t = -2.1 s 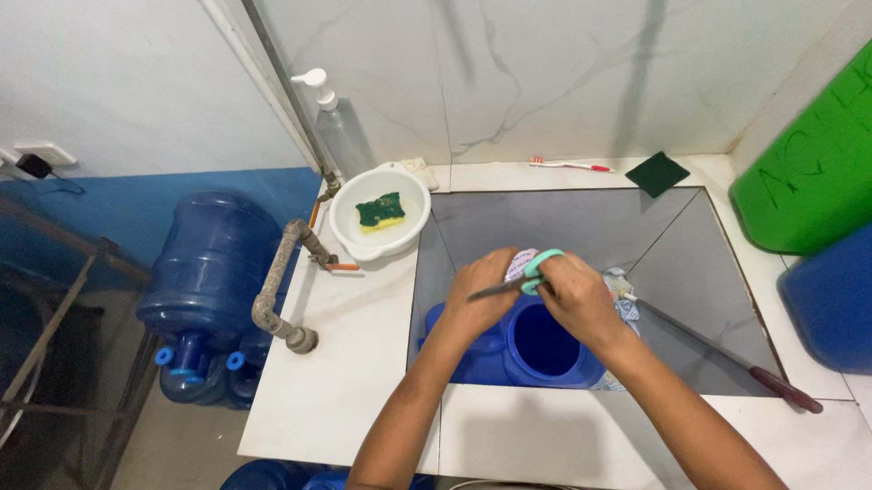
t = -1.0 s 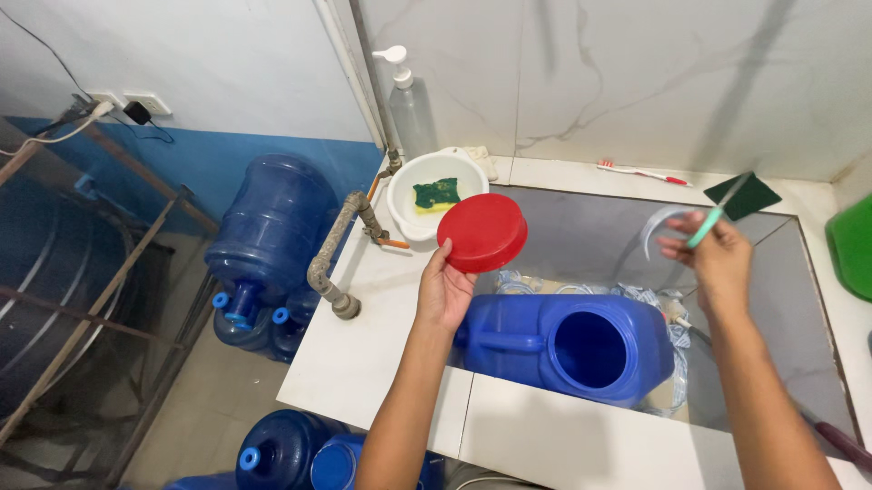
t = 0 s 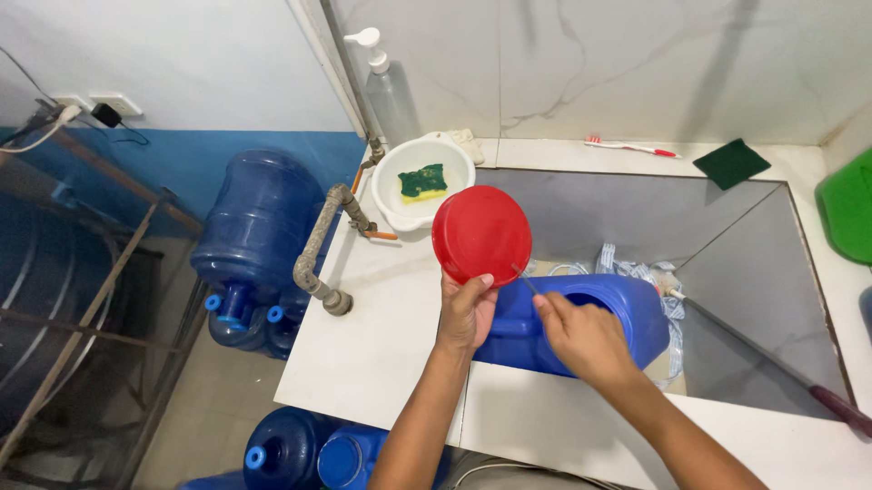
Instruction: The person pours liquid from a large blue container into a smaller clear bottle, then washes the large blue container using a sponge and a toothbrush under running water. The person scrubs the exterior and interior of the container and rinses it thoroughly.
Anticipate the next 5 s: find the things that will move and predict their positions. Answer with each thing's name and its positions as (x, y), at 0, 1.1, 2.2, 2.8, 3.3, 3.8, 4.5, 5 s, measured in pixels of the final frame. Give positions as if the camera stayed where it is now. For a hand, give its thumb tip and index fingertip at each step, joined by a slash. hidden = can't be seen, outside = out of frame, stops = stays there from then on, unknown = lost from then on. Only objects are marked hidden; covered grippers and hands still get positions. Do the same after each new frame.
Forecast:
red round lid: (481, 235) (473, 230) (399, 269) (416, 293) stops
mint-handled scissors: (537, 293) (521, 289) (554, 150) stops
white bowl with sponge: (422, 182) (422, 182) (422, 182) (422, 182) (432, 198) (561, 193) (531, 192) (424, 209)
clear water hose: hidden hidden hidden hidden (618, 115) (578, 187) (586, 157) (609, 159)
left hand: (488, 279)/(470, 231) (484, 270)/(462, 226) (433, 292)/(422, 285) (370, 172)/(360, 177) (461, 235)/(464, 232) (554, 240)/(562, 238) (514, 242)/(521, 239) (444, 253)/(444, 241)
right hand: (543, 295)/(548, 304) (531, 293)/(540, 300) (485, 150)/(487, 131) (532, 171)/(529, 180) (585, 149)/(577, 158) (593, 151)/(582, 160) (590, 139)/(578, 157) (597, 187)/(598, 194)

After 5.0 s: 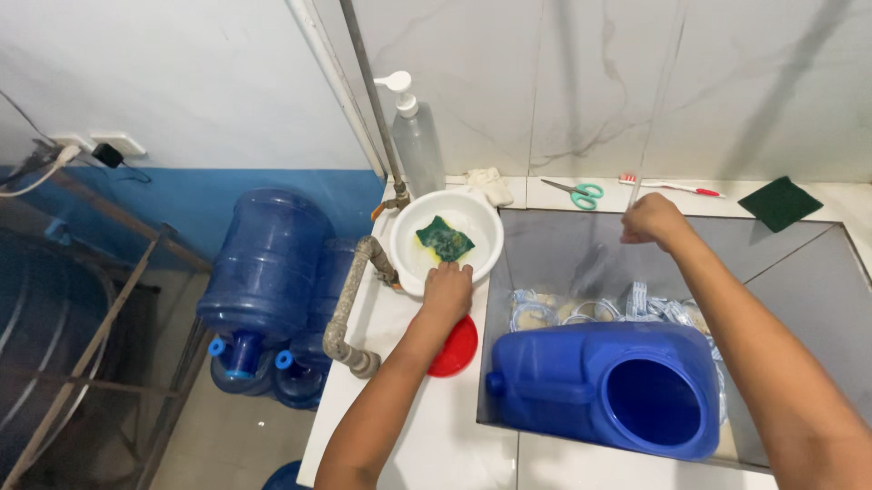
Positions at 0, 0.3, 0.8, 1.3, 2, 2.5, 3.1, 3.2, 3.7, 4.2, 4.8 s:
clear plastic bottle: (418, 151) (418, 151) (414, 128) (512, 123) outside outside outside outside outside outside outside
white pump dispenser top: (399, 88) (399, 88) (394, 68) (559, 81) outside outside outside outside outside outside outside
left hand: (467, 287)/(467, 275) (406, 205)/(402, 202) (454, 123)/(397, 97) (525, 139)/(508, 84) outside outside outside outside outside outside outside
right hand: (623, 219)/(623, 226) (619, 235)/(619, 245) (584, 243)/(587, 240) (769, 260)/(798, 221) outside outside outside outside outside outside outside

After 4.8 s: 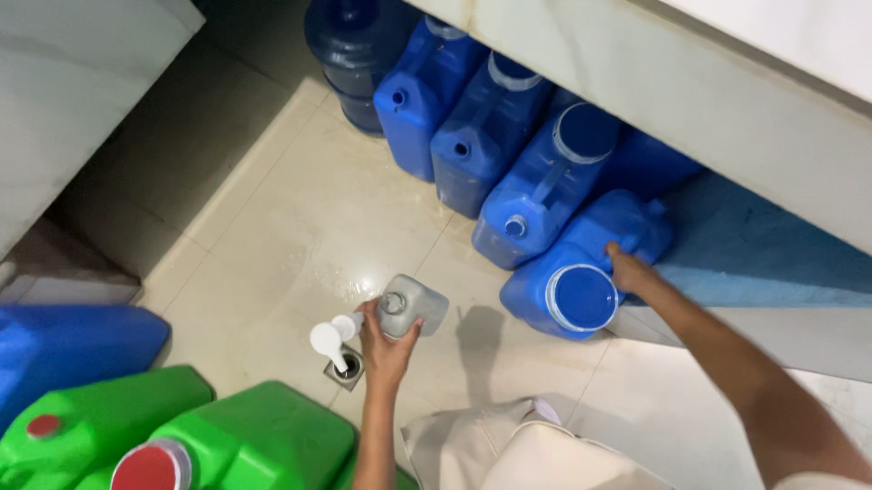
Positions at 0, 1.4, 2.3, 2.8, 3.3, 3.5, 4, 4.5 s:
clear plastic bottle: (411, 308) (346, 399) (348, 402) (350, 417) (353, 367) (352, 329) (366, 299) (363, 370)
white pump dispenser top: (330, 338) (296, 393) (291, 431) (299, 444) (287, 361) (292, 307) (320, 269) (315, 362)
blue jerrycan with sealed blue lid: (586, 265) (334, 258) (283, 334) (290, 345) (300, 266) (323, 215) (328, 198) (312, 287)
left hand: (421, 322)/(379, 297) (357, 410)/(323, 392) (367, 411)/(328, 407) (368, 412)/(330, 412) (358, 353)/(304, 342) (361, 313)/(304, 299) (377, 285)/(328, 268) (376, 372)/(320, 348)
right hand: (617, 269)/(606, 250) (332, 229)/(339, 231) (285, 322)/(295, 326) (292, 351)/(304, 355) (294, 237)/(300, 241) (311, 184)/(325, 189) (311, 168)/(323, 168) (310, 271)/(315, 274)

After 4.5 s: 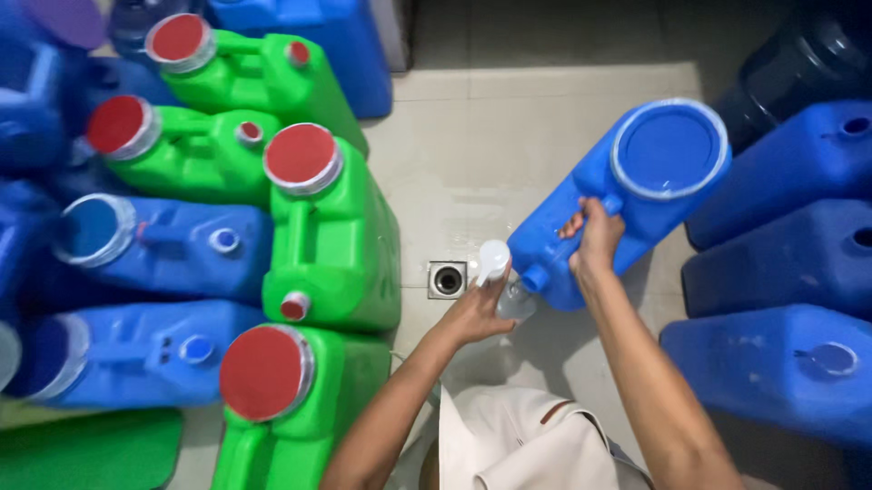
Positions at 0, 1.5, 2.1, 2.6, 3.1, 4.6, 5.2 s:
clear plastic bottle: (512, 310) (128, 26) outside outside hidden outside outside
white pump dispenser top: (492, 259) outside outside outside hidden outside outside
blue jerrycan with sealed blue lid: (609, 208) outside hidden hidden hidden hidden hidden
left hand: (517, 325)/(509, 256) (175, 9)/outside outside outside unknown
right hand: (585, 199)/(584, 206) outside unknown

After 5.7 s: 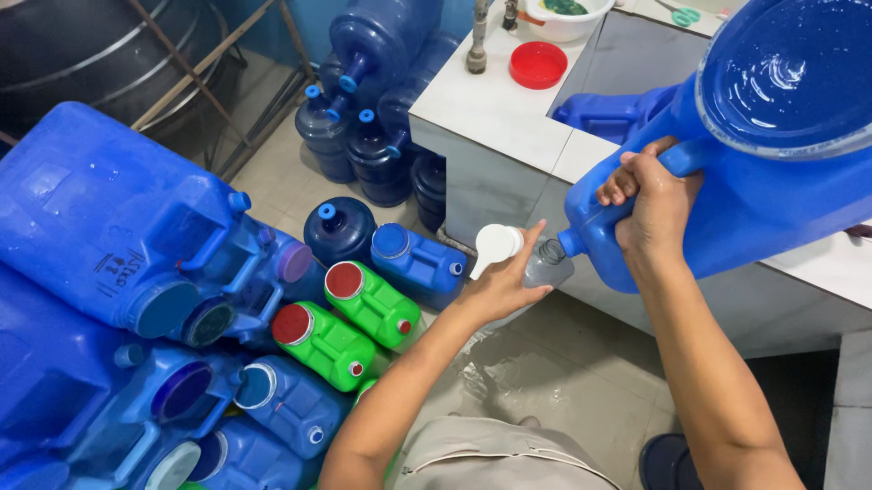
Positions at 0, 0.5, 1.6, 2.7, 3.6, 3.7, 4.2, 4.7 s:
white pump dispenser top: (496, 245) (490, 256) (489, 263) (482, 271) (481, 276) (480, 276) (476, 279) (473, 279)
blue jerrycan with sealed blue lid: (725, 163) (706, 169) (677, 184) stops
left hand: (548, 294)/(539, 221) (542, 299)/(533, 229) (540, 300)/(531, 234) (538, 303)/(529, 239) (536, 304)/(527, 242) (537, 305)/(526, 242) (534, 305)/(523, 243) (530, 307)/(520, 245)
right hand: (627, 157)/(648, 159) (609, 167)/(631, 170) (596, 177)/(617, 178) (590, 183)/(609, 192) (585, 187)/(604, 197) stops

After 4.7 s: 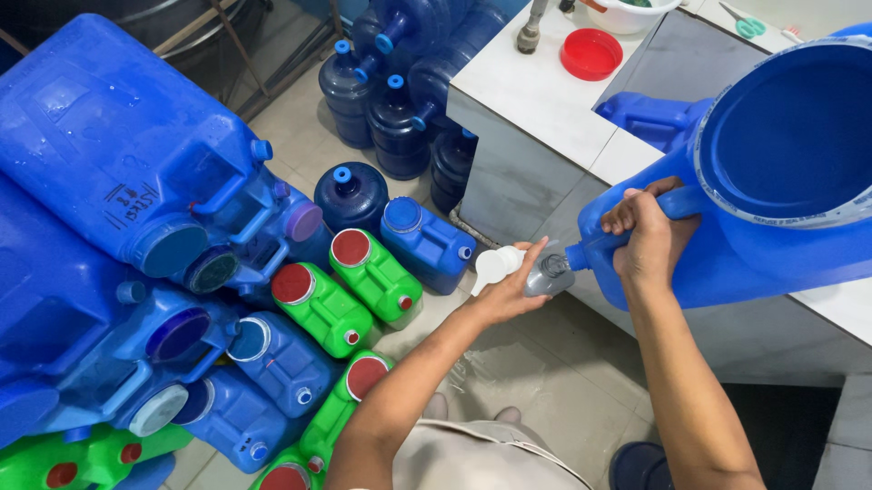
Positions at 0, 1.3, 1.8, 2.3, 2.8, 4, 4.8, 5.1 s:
clear plastic bottle: (546, 278) (540, 276) (537, 276) (536, 278) (533, 279) stops
blue jerrycan with sealed blue lid: (730, 204) (735, 191) (738, 191) (742, 191) (745, 192) (748, 189) stops
left hand: (546, 302)/(547, 239) (541, 302)/(538, 239) (539, 303)/(536, 239) (537, 304)/(534, 239) (534, 305)/(532, 241) stops

